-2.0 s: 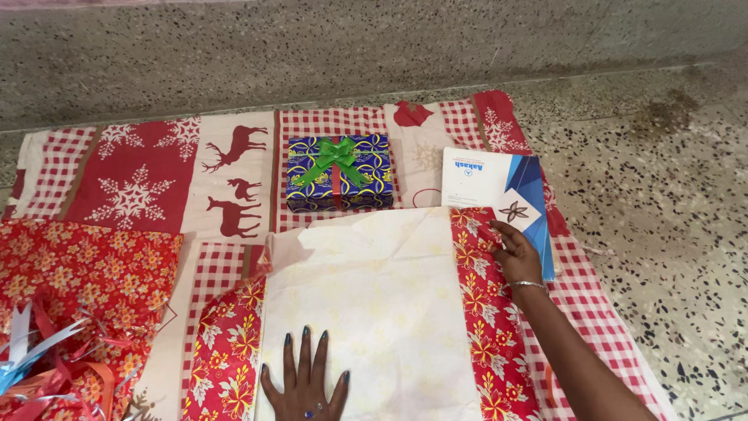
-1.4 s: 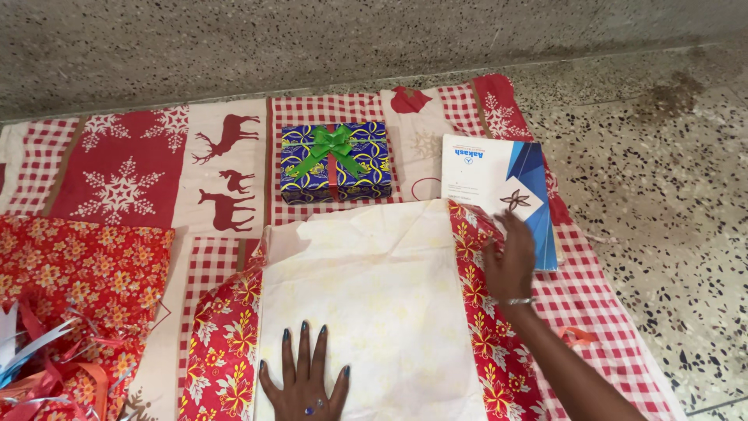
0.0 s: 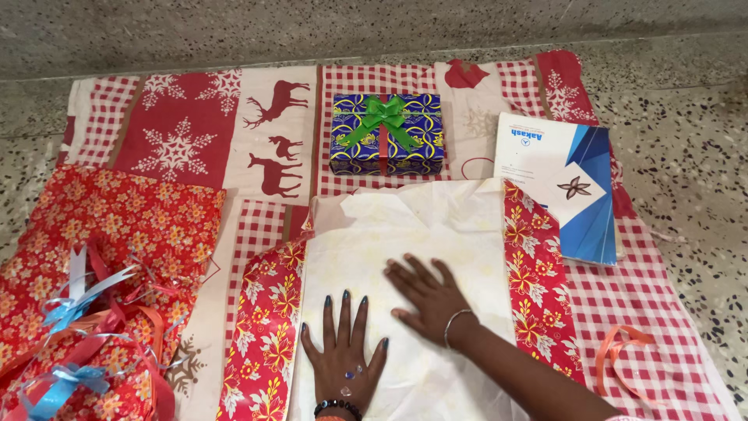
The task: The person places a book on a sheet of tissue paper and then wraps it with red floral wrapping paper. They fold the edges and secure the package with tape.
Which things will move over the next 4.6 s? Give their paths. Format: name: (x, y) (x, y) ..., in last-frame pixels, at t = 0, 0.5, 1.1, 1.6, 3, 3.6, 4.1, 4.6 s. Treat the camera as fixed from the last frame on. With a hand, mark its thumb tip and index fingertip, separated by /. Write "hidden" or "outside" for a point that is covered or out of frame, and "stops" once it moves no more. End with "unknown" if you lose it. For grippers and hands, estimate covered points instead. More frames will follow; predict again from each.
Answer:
red floral wrapping paper with white inner side: (403, 310) (403, 310) (403, 310) (403, 310) (380, 327) (369, 335) (359, 316) (364, 315)
left hand: (384, 340)/(362, 298) (382, 346)/(364, 303) (380, 349)/(363, 303) (387, 365)/(357, 306) (229, 350)/(209, 324) (244, 337)/(239, 302) (274, 303)/(250, 256) (269, 293)/(246, 255)
right hand: (396, 311)/(388, 269) (405, 303)/(402, 261) (415, 341)/(416, 283) (440, 398)/(431, 330) (541, 351)/(546, 311) (538, 374)/(515, 326) (518, 241)/(516, 253) (494, 243)/(511, 202)

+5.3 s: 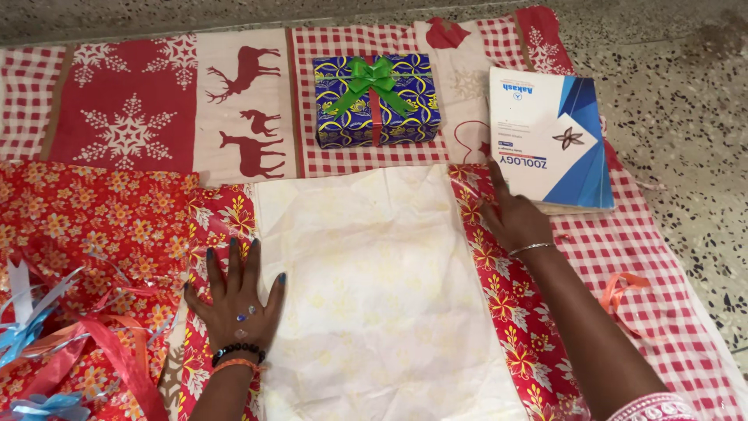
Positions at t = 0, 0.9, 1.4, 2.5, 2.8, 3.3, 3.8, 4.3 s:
red floral wrapping paper with white inner side: (368, 298) (368, 294) (379, 314) stops
blue and white Zoology book: (549, 139) (572, 123) stops
left hand: (280, 280)/(252, 242) (280, 280)/(252, 242) (282, 279)/(253, 241) (297, 290)/(261, 246) (341, 369)/(319, 319) stops
right hand: (483, 204)/(498, 159) (466, 216)/(472, 189) (457, 210)/(470, 177) (419, 289)/(438, 251) (420, 293)/(438, 256) (366, 336)/(373, 292) (409, 319)/(425, 280) (381, 339)/(391, 294)

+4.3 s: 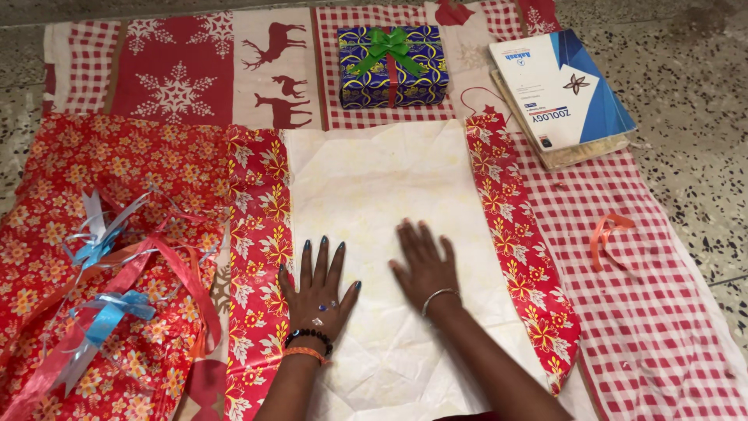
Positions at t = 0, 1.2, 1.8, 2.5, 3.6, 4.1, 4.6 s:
left hand: (356, 285)/(341, 245) (398, 300)/(392, 261) (341, 252)/(321, 214) (365, 258)/(339, 222) (386, 313)/(370, 259) (397, 354)/(388, 296) (386, 291)/(374, 250)
right hand: (394, 263)/(403, 225) (434, 238)/(447, 206) (433, 239)/(447, 207) (429, 239)/(445, 205) (413, 284)/(422, 238) (395, 334)/(393, 284) (407, 276)/(413, 234)

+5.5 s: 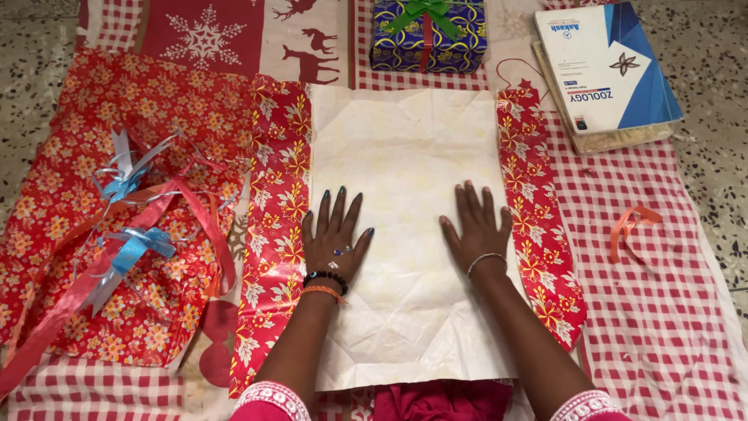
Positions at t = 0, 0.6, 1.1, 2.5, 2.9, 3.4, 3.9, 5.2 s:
blue and white Zoology book: (608, 67) (608, 67) (608, 67) (608, 67) (608, 67) (608, 67) (586, 69) (606, 87)
left hand: (369, 230)/(357, 193) (368, 229)/(356, 192) (367, 229)/(356, 193) (419, 200)/(402, 167) (489, 180)/(466, 140) (570, 167)/(559, 123) (569, 172)/(559, 130) (574, 74)/(572, 39)
right hand: (443, 219)/(459, 185) (445, 217)/(463, 184) (439, 215)/(457, 182) (458, 212)/(453, 163) (526, 153)/(538, 114) (599, 133)/(628, 118) (604, 119)/(636, 104) (705, 14)/outside

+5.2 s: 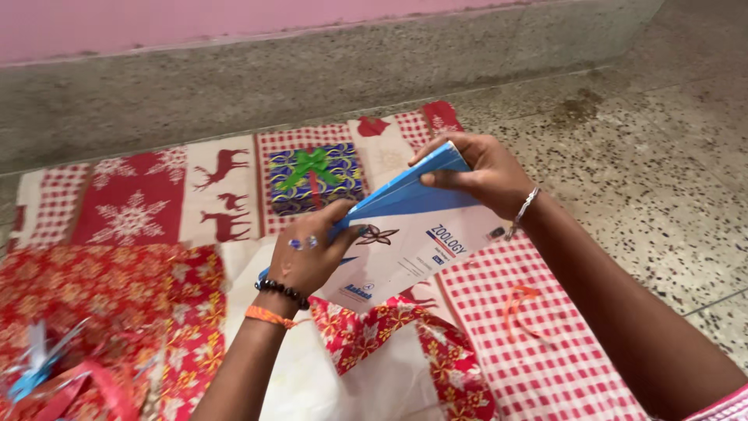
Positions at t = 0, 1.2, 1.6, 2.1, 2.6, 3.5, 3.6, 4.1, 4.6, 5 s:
red floral wrapping paper with white inner side: (321, 351) (321, 351) (321, 351) (321, 351) (321, 351) (321, 351) (321, 351) (321, 351) (306, 351) (303, 357)
blue and white Zoology book: (392, 232) (280, 351) (281, 390) (280, 367) (261, 361) (292, 371) (291, 372) (267, 372) stops
left hand: (362, 227)/(358, 200) (242, 353)/(245, 335) (260, 364)/(254, 349) (261, 368)/(241, 344) (258, 368)/(237, 343) (263, 366)/(243, 342) (263, 366)/(242, 341) (310, 364)/(280, 332) stops
right hand: (426, 182)/(420, 162) (369, 324)/(363, 339) (363, 349)/(359, 364) (367, 355)/(374, 338) (360, 351)/(371, 329) (359, 355)/(371, 323) (358, 355)/(372, 322) (429, 307)/(442, 287) (430, 338)/(432, 322) (408, 343)/(405, 311)

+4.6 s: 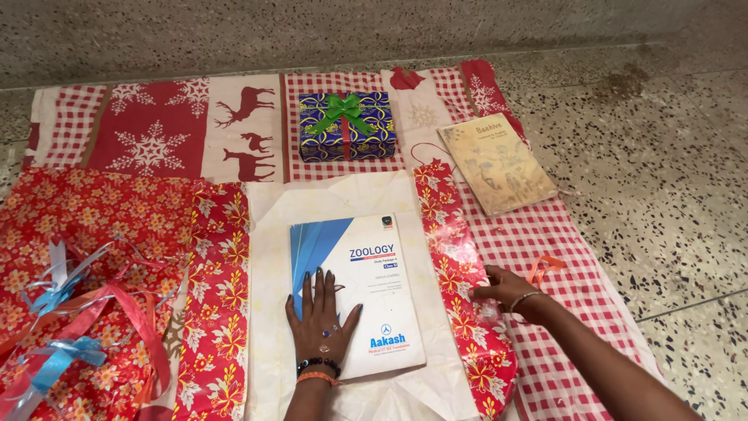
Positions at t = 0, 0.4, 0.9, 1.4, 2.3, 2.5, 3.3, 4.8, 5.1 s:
red floral wrapping paper with white inner side: (341, 298) (340, 302) (324, 303) (321, 302) (298, 284) (299, 282) (337, 281) (327, 294) (321, 293)
left hand: (358, 307)/(327, 273) (356, 310)/(326, 274) (355, 309)/(327, 276) (336, 291)/(333, 274) (387, 164)/(381, 163) (348, 175)/(367, 179) (418, 258)/(399, 202) (384, 310)/(369, 268) (355, 285)/(361, 265)
right hand: (472, 293)/(471, 279) (455, 293)/(450, 265) (380, 310)/(377, 272) (354, 316)/(358, 279) (357, 330)/(355, 288) (397, 258)/(395, 248) (416, 166)/(408, 168) (402, 279)/(404, 239) (366, 289)/(376, 243)

